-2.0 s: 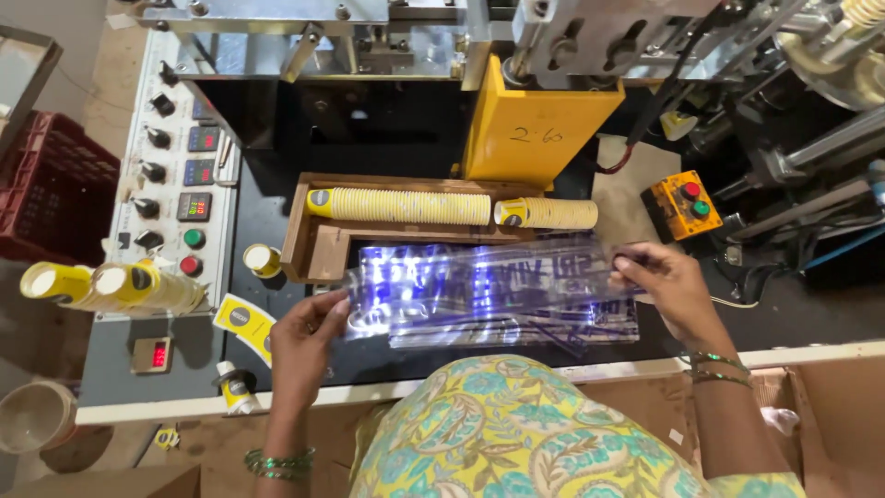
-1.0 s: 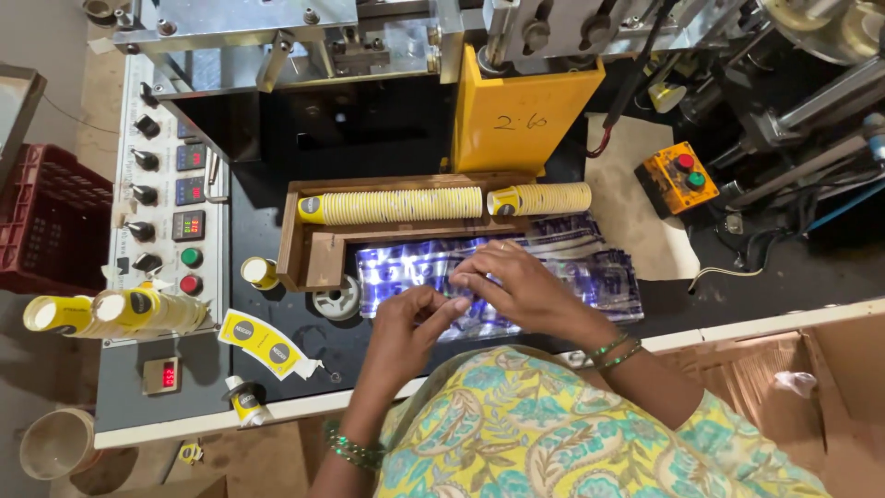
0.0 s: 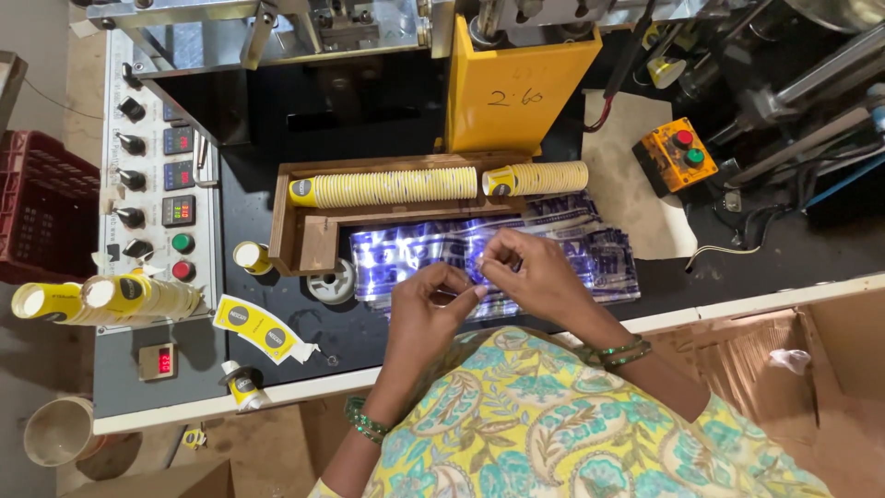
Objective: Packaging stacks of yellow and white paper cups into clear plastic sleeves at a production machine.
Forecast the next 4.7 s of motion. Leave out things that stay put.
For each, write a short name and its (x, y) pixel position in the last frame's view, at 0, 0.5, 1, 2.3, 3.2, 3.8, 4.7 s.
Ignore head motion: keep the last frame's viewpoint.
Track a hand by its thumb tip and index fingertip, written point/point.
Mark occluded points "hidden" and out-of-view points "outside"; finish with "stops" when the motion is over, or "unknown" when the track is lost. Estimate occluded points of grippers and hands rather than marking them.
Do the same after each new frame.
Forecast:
long stack of yellow paper cups: (383, 187) (383, 187) (390, 186) (471, 291) (443, 267) (533, 320) (460, 245)
clear plastic sleeve with blue print: (473, 274) (435, 265) (345, 245) (410, 95) (438, 259) (532, 303) (459, 239)
left hand: (479, 289)/(468, 292) (419, 237)/(422, 233) (326, 218)/(325, 213) (439, 190)/(446, 155) (552, 350)/(553, 284) (503, 281)/(506, 253) (433, 240)/(428, 244)
right hand: (483, 266)/(491, 263) (458, 301)/(465, 299) (469, 194)/(479, 190) (473, 230)/(449, 192) (512, 259)/(507, 251) (573, 260)/(555, 254) (502, 236)/(507, 203)

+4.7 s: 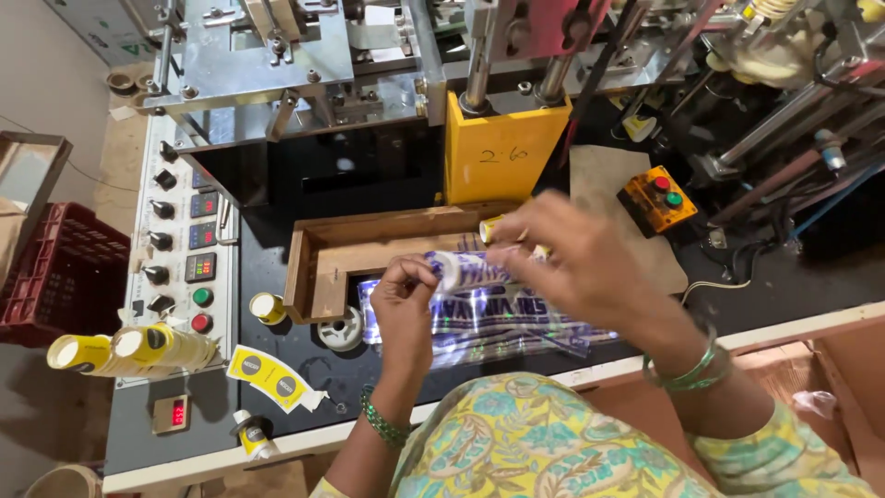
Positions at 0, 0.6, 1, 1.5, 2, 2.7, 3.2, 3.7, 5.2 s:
long stack of yellow paper cups: (459, 274) (528, 228) (534, 225) (523, 231) (525, 236) (517, 230) (532, 237) (570, 228) (519, 273)
clear plastic sleeve with blue print: (459, 273) (528, 226) (535, 223) (523, 228) (525, 233) (517, 227) (534, 233) (569, 233) (519, 270)
left hand: (437, 277)/(432, 280) (503, 227)/(485, 185) (532, 230)/(480, 171) (502, 242)/(466, 203) (498, 243)/(469, 214) (514, 242)/(473, 181) (495, 272)/(516, 275) (531, 255)/(563, 234) (512, 244)/(532, 260)
right hand: (495, 264)/(498, 236) (549, 202)/(553, 198) (561, 185)/(567, 178) (547, 193)/(544, 189) (542, 203)/(539, 202) (527, 207)/(524, 205) (576, 176)/(573, 172) (581, 259)/(583, 242) (537, 282)/(543, 251)

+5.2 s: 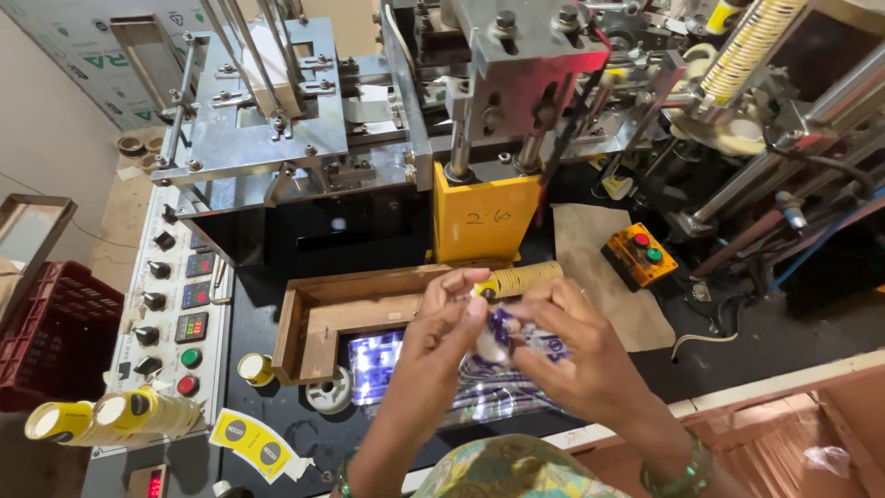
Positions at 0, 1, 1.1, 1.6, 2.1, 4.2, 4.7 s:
long stack of yellow paper cups: (495, 339) (366, 369) (372, 383) (340, 418) outside hidden hidden
clear plastic sleeve with blue print: (495, 336) (366, 369) (372, 383) (340, 418) outside hidden hidden
stack of yellow paper cups: (519, 281) (521, 276) (516, 276) (344, 307) stops
stack of yellow paper cups: (750, 47) hidden hidden hidden hidden hidden (461, 289)
left hand: (487, 313)/(507, 326) (327, 383)/(304, 362) (356, 378)/(307, 362) (288, 481)/(198, 464) outside unknown
right hand: (513, 347)/(516, 318) (561, 264)/(573, 247) (541, 273)/(552, 259) (429, 402)/(396, 365) (362, 456)/(339, 436) (787, 3)/outside (439, 308)/(440, 316)

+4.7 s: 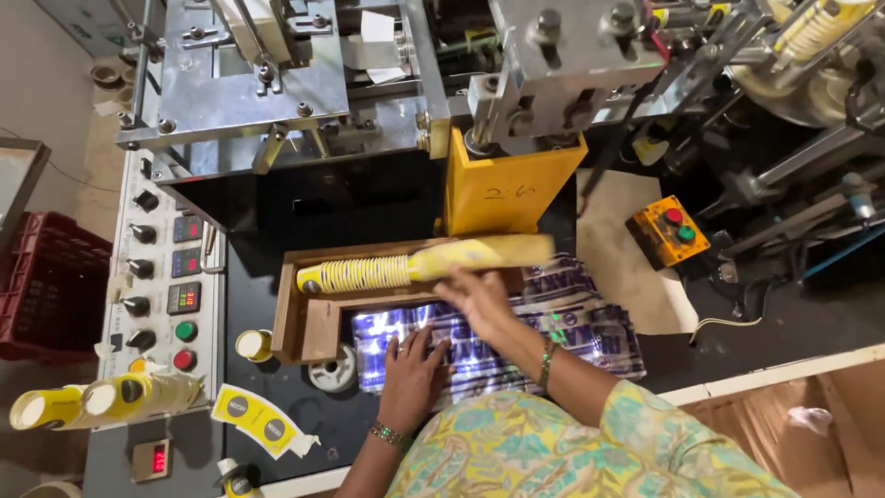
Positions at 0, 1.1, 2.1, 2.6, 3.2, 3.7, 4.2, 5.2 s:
stack of yellow paper cups: (354, 274) (363, 275) (385, 286) stops
stack of yellow paper cups: (481, 255) (483, 265) (518, 272) stops
clear plastic sleeve with blue print: hidden hidden (496, 334) (499, 337) (503, 347) (474, 349) (430, 347) (436, 377)
left hand: (452, 370)/(446, 344) (467, 274)/(460, 255) (475, 356)/(457, 352) (427, 356)/(403, 362) (432, 385)/(418, 373) (356, 382)/(355, 376) (307, 409)/(313, 407) (448, 393)/(437, 399)
right hand: (457, 272)/(457, 280) (484, 282)/(482, 248) (534, 348)/(524, 327) (586, 312)/(585, 302) (590, 297)/(592, 290) (582, 312)/(586, 293) (565, 322)/(568, 310) (578, 484)/(568, 455)

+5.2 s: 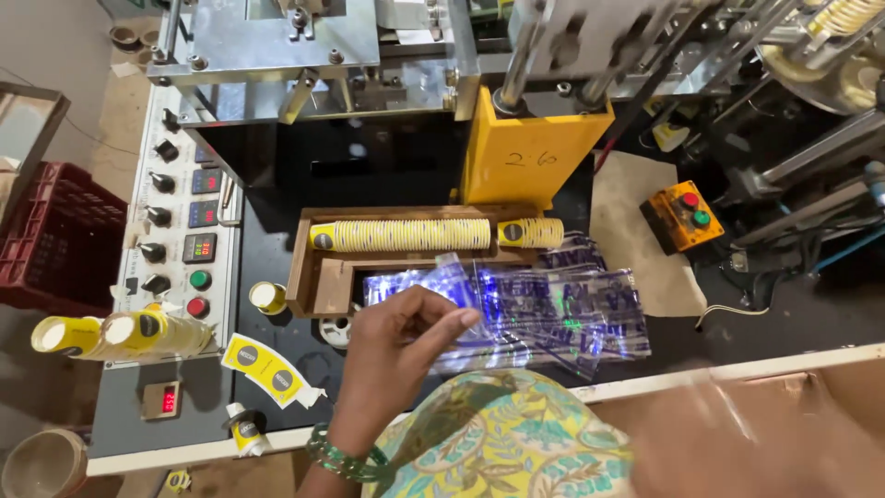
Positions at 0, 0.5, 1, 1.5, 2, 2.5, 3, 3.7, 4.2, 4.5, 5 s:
clear plastic sleeve with blue print: (456, 302) (493, 311) (495, 318) (506, 310) (497, 311) (498, 300) (501, 300) (508, 291) (449, 302) (394, 310) (353, 287)
left hand: (467, 315)/(455, 324) (493, 337)/(492, 331) (497, 317)/(490, 328) (498, 321)/(495, 319) (511, 321)/(490, 323) (484, 310)/(460, 323) (498, 320)/(474, 331) (500, 316)/(476, 320) (441, 287)/(444, 292) (382, 282)/(377, 289) (345, 267)/(336, 250)
right hand: (599, 376)/(590, 351) (516, 295)/(496, 260) (505, 292)/(499, 278) (511, 290)/(505, 269) (503, 316)/(504, 314) (527, 290)/(528, 291) (515, 305)/(521, 308) (530, 289)/(536, 291) (483, 364)/(487, 368) (509, 259)/(505, 256) (486, 260)/(491, 264)

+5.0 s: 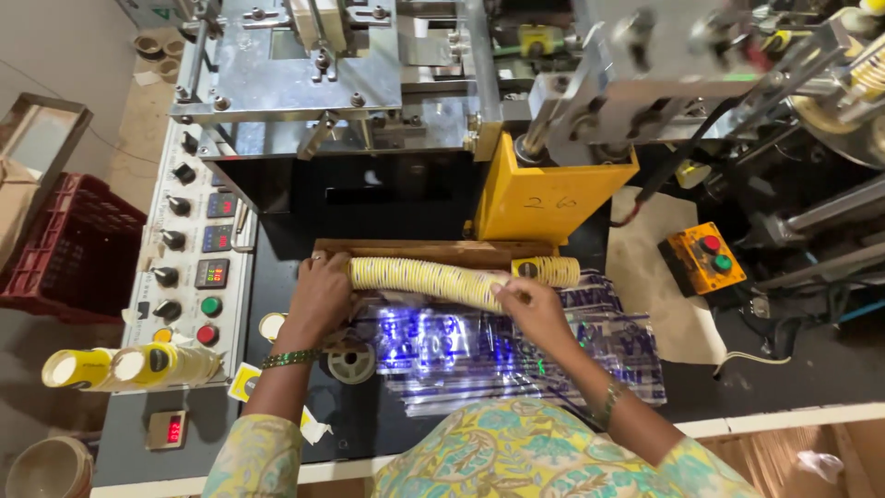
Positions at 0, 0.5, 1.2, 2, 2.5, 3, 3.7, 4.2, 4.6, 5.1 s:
stack of yellow paper cups: (419, 277) (546, 380) (573, 489) (554, 477) outside outside (601, 485) (569, 493) outside outside
clear plastic sleeve with blue print: (362, 315) (441, 273) (477, 196) (505, 389) (593, 412) (660, 444) (557, 384) (529, 406) (526, 418) (527, 416)
left hand: (355, 295)/(347, 278) (461, 285)/(466, 278) (496, 258)/(497, 239) (656, 493)/(659, 475) (579, 425)/(600, 369) (552, 354)/(564, 332) (573, 378)/(561, 353) (528, 330)/(526, 319) (536, 355)/(539, 344) (538, 370)/(542, 361)
right hand: (498, 293)/(502, 296) (504, 279)/(493, 221) (511, 337)/(490, 259) (584, 442)/(558, 377) (628, 443)/(630, 470) (608, 315)/(592, 309) (592, 358)/(594, 364) (552, 356)/(557, 339) (560, 348)/(556, 334) (571, 337)/(569, 328)

